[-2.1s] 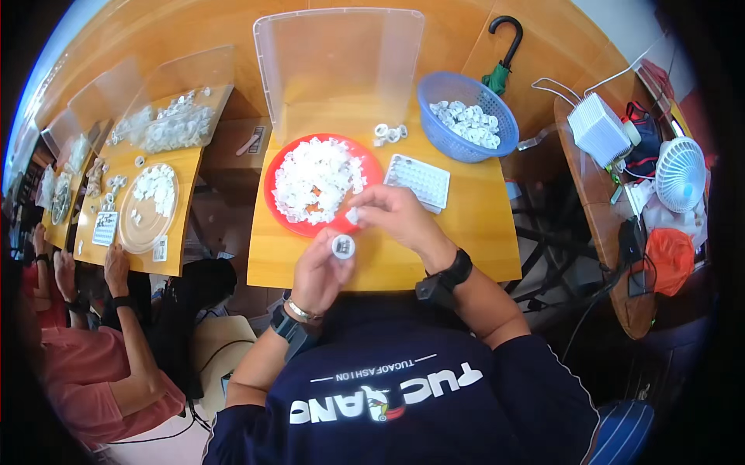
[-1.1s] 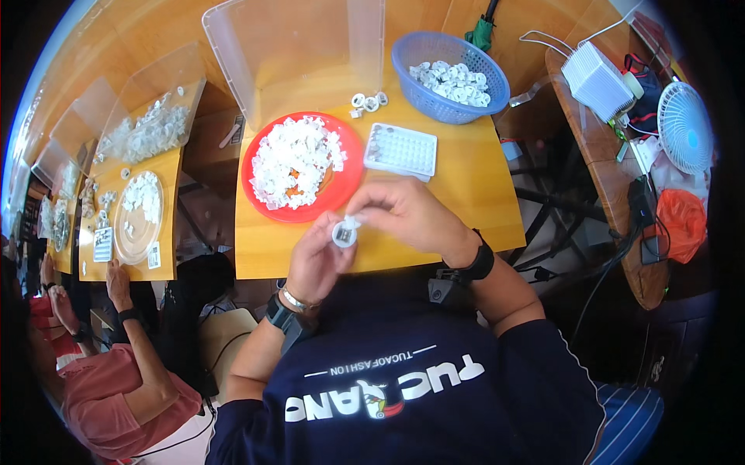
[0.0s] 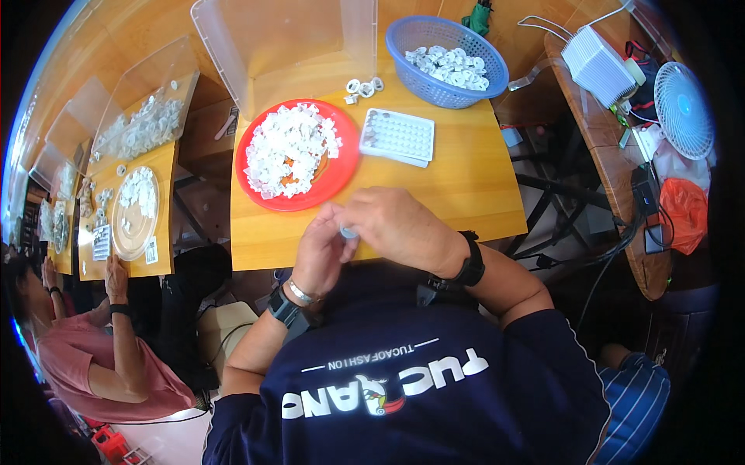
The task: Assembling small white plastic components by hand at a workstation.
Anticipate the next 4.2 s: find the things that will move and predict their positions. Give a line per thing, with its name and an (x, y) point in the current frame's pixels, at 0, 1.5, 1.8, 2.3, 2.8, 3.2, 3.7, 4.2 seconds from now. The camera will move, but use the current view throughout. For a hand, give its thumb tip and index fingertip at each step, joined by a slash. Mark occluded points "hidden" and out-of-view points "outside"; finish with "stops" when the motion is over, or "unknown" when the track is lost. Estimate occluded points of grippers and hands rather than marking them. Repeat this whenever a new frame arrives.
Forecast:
round white plastic housing: (348, 231) (345, 225) (346, 232) (347, 223) (346, 229) (347, 228) (348, 220) (353, 207)
right hand: (358, 231)/(357, 226) (356, 219)/(354, 217) (357, 228)/(349, 226) (358, 213)/(355, 209) (354, 223)/(350, 221) (353, 219)/(350, 220) (353, 218)/(355, 209) (358, 207)/(363, 204)

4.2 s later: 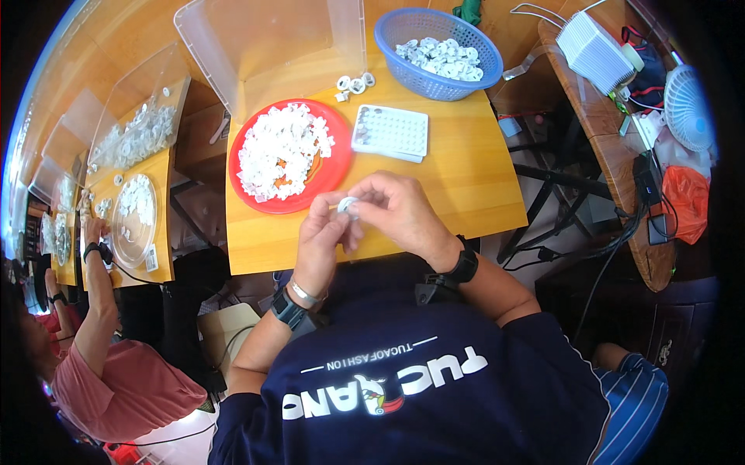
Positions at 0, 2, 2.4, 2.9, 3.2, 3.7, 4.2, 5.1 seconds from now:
round white plastic housing: (347, 207) (347, 211) (337, 209) (430, 86) hidden hidden hidden hidden
round white plastic housing: (341, 96) (341, 96) (341, 96) (341, 96) (341, 96) (331, 120) (315, 163) (312, 202)
left hand: (340, 210)/(349, 198) (341, 216)/(346, 213) (332, 211)/(338, 211) (315, 206)/(327, 200) (311, 209)/(325, 205) (309, 210)/(323, 207) (300, 189)/(316, 177) (299, 207)/(310, 190)
right hand: (352, 207)/(356, 203) (353, 214)/(354, 204) (341, 214)/(344, 202) (438, 87)/(439, 81) (409, 66)/(408, 63) (346, 101)/(355, 95) (336, 169)/(326, 146) (332, 212)/(311, 186)

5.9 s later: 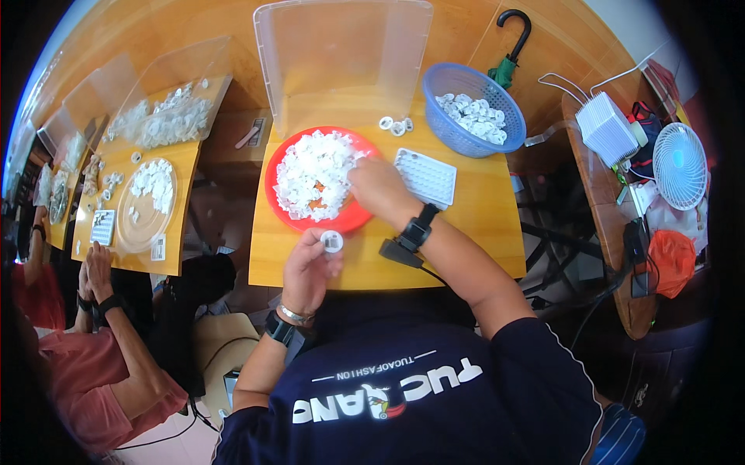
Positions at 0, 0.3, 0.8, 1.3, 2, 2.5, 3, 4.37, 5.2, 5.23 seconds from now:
round white plastic housing: (331, 242) (328, 241) (331, 242) (333, 244) (371, 224) (410, 164) (396, 159) (395, 175) (398, 183) (397, 181)
left hand: (317, 242)/(327, 238) (314, 242)/(325, 238) (317, 242)/(327, 238) (319, 242)/(329, 241) (357, 220)/(366, 221) (393, 162)/(402, 162) (382, 159)/(390, 159) (384, 173)/(390, 176) stops
right hand: (358, 183)/(355, 180) (355, 178)/(357, 178) (342, 190)/(346, 187) (404, 174)/(405, 170) (399, 179)/(397, 178) (398, 192)/(400, 189) (407, 155)/(406, 155) (406, 177)/(406, 175) (401, 187)/(405, 185) (400, 187)/(404, 185)

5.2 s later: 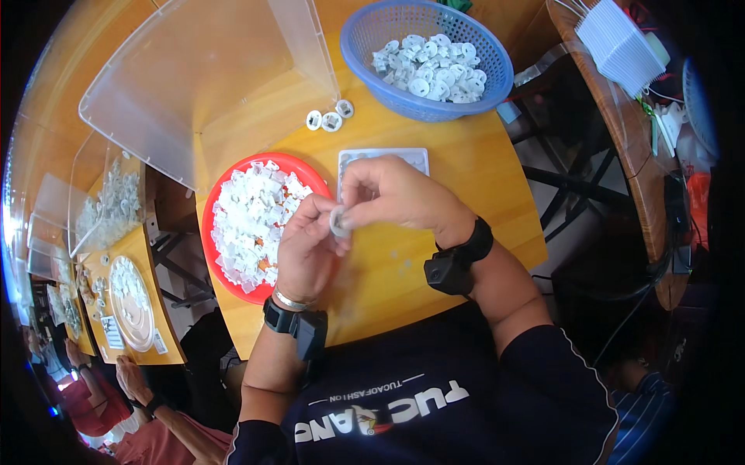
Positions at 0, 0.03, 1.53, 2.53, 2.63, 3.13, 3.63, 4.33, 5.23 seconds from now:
round white plastic housing: (339, 222) (336, 221) (308, 208) (312, 209) (312, 209) (313, 208) (319, 212) stops
left hand: (322, 214)/(336, 212) (320, 214)/(333, 212) (288, 214)/(305, 202) (292, 212)/(308, 200) (292, 212)/(308, 200) (291, 210)/(308, 198) (298, 208)/(314, 201) (303, 211)/(318, 201) (303, 212)/(318, 204)
right hand: (347, 222)/(353, 214) (346, 223)/(351, 215) (372, 193)/(368, 191) (368, 191)/(366, 190) (367, 191)/(365, 188) (364, 189)/(367, 185) (336, 194)/(328, 190) stops

